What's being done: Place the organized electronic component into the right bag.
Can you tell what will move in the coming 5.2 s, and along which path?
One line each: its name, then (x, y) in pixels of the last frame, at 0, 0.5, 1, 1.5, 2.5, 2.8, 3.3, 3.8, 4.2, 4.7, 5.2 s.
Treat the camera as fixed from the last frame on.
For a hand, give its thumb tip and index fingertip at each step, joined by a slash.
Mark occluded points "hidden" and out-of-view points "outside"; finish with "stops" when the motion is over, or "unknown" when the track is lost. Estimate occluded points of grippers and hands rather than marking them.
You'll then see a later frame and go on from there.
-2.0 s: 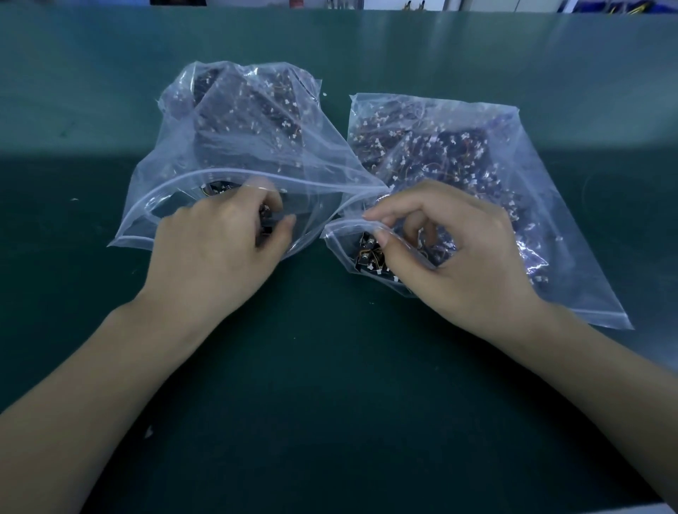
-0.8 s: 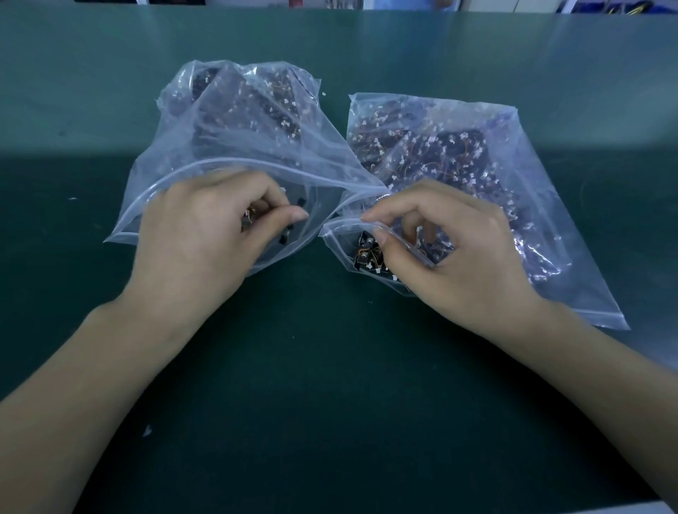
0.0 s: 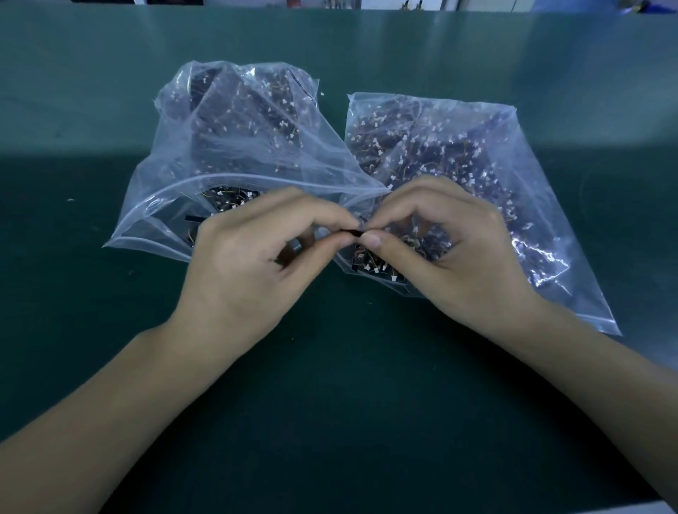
small black circuit strip with wires and white connector: (355, 232) (359, 230) (358, 230) (358, 231) (364, 237) (367, 251) hidden hidden hidden hidden hidden
small black circuit strip with wires and white connector: hidden hidden hidden hidden hidden hidden hidden hidden hidden (352, 246) (359, 225)
left hand: (341, 229)/(338, 226) (333, 229)/(336, 229) (335, 229)/(335, 231) (335, 228)/(335, 230) (333, 231)/(338, 234) (333, 237)/(341, 250) (320, 216)/(281, 250) (261, 220)/(237, 208) (298, 229)/(281, 230) (343, 240)/(327, 237) (341, 222)/(327, 219)
right hand: (370, 235)/(370, 234) (372, 235)/(381, 224) (371, 235)/(385, 235) (371, 235)/(384, 234) (391, 228)/(404, 203) (385, 228)/(393, 215) (386, 230)/(386, 220) (387, 230)/(386, 222) (387, 231)/(384, 222) (367, 241)/(368, 209) (379, 228)/(378, 226)

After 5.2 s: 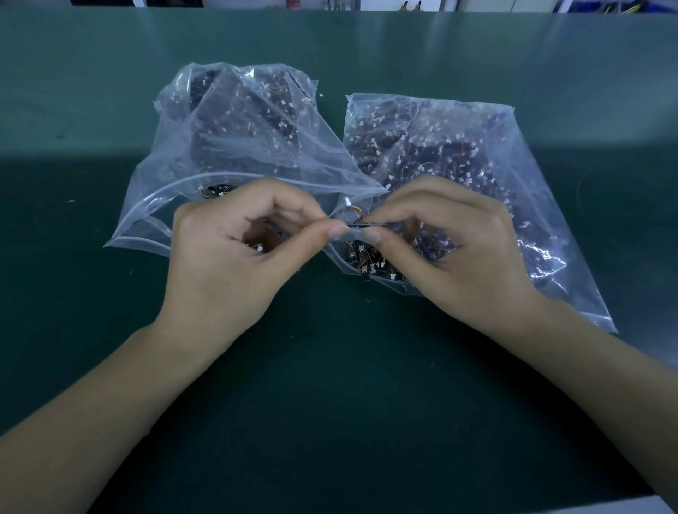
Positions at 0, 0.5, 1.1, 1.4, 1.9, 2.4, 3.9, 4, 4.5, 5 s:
small black circuit strip with wires and white connector: (356, 224) (358, 219) (355, 225) (355, 227) (355, 220) (352, 244) hidden hidden hidden hidden
small black circuit strip with wires and white connector: hidden hidden hidden hidden hidden hidden hidden hidden (330, 219) (358, 231)
left hand: (338, 220)/(324, 218) (333, 227)/(328, 225) (329, 230)/(329, 227) (330, 233)/(328, 231) (321, 218)/(326, 219) (329, 238)/(322, 248) (279, 233)/(268, 231) (286, 222)/(277, 222) (309, 201)/(298, 206) (338, 228)/(338, 226)
right hand: (376, 227)/(374, 225) (380, 218)/(382, 214) (374, 225)/(380, 227) (372, 227)/(378, 229) (379, 245)/(370, 220) (385, 227)/(379, 209) (382, 229)/(375, 213) (382, 230)/(375, 214) (369, 235)/(367, 205) (375, 229)/(367, 226)

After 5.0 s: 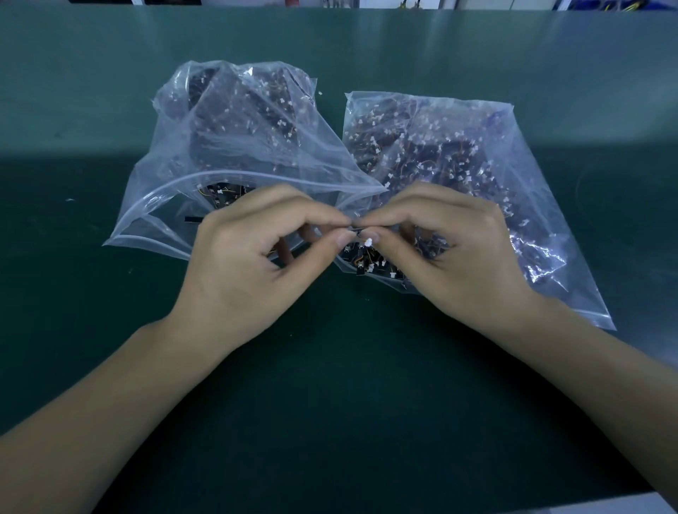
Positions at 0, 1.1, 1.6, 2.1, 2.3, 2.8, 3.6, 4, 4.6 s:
small black circuit strip with wires and white connector: (357, 229) (354, 227) (349, 222) (362, 251) hidden hidden hidden hidden hidden
left hand: (337, 227)/(337, 225) (330, 227)/(323, 240) (317, 213)/(320, 220) (346, 247)/(349, 250) (351, 242)/(343, 256) (306, 235)/(282, 236) (302, 212)/(297, 218) (347, 248)/(346, 252) (353, 242)/(360, 240)
right hand: (374, 227)/(367, 224) (372, 227)/(373, 229) (384, 240)/(367, 212) (382, 226)/(373, 204) (381, 227)/(371, 206) (381, 226)/(371, 208) (377, 233)/(370, 209) (368, 235)/(356, 229) (370, 238)/(368, 237)

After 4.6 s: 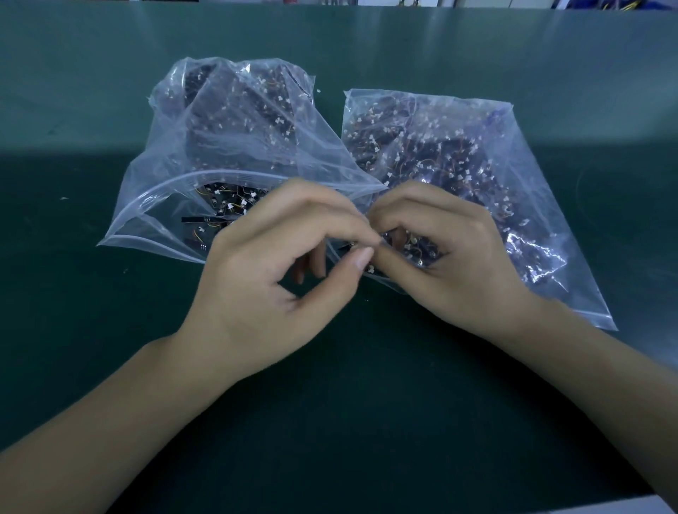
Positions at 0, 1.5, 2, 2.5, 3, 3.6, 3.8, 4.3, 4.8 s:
small black circuit strip with wires and white connector: hidden (366, 229) (359, 223) (360, 223) (359, 223) (358, 225) (352, 218) (352, 246) (365, 261)
left hand: (352, 243)/(360, 240) (348, 237)/(337, 239) (335, 229)/(328, 230) (338, 230)/(330, 233) (338, 230)/(328, 233) (336, 232)/(326, 236) (332, 220)/(329, 216) (331, 242)/(334, 246) (357, 271)/(366, 259)
right hand: (369, 238)/(368, 237) (377, 226)/(366, 229) (375, 225)/(375, 226) (375, 220)/(374, 225) (373, 221)/(372, 226) (372, 223)/(373, 228) (364, 235)/(367, 226) (382, 225)/(371, 209) (379, 228)/(367, 213)

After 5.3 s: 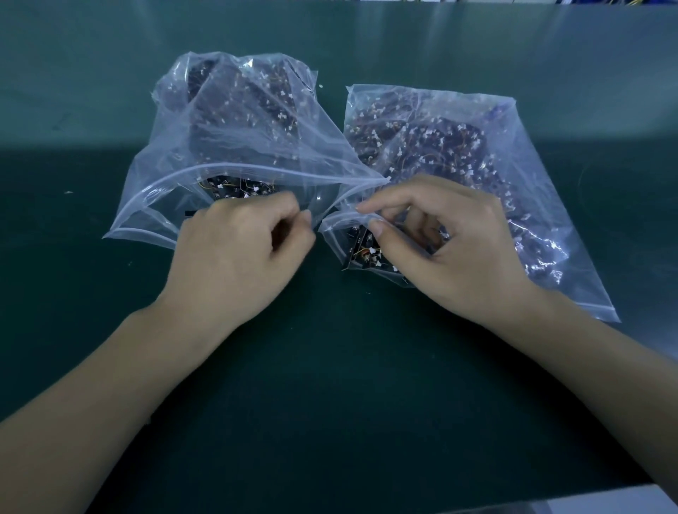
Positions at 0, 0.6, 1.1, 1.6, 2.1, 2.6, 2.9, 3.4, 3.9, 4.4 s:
small black circuit strip with wires and white connector: hidden hidden (323, 211) (363, 213) (358, 219) (357, 221) (357, 222) (358, 222) (342, 227) (364, 235)
left hand: (300, 209)/(277, 239) (279, 224)/(277, 221) (314, 205)/(306, 207) (335, 215)/(330, 214) (339, 221)/(329, 217) (340, 224)/(327, 222) (341, 224)/(329, 223) (342, 224)/(330, 223) (323, 237)/(317, 236) (333, 234)/(333, 251)
right hand: (379, 223)/(368, 210) (377, 228)/(365, 216) (376, 231)/(364, 216) (375, 209)/(389, 189) (377, 216)/(380, 216) (374, 221)/(377, 223) (374, 222)/(377, 224) (372, 222)/(376, 225) (376, 249)/(363, 207) (386, 227)/(374, 209)

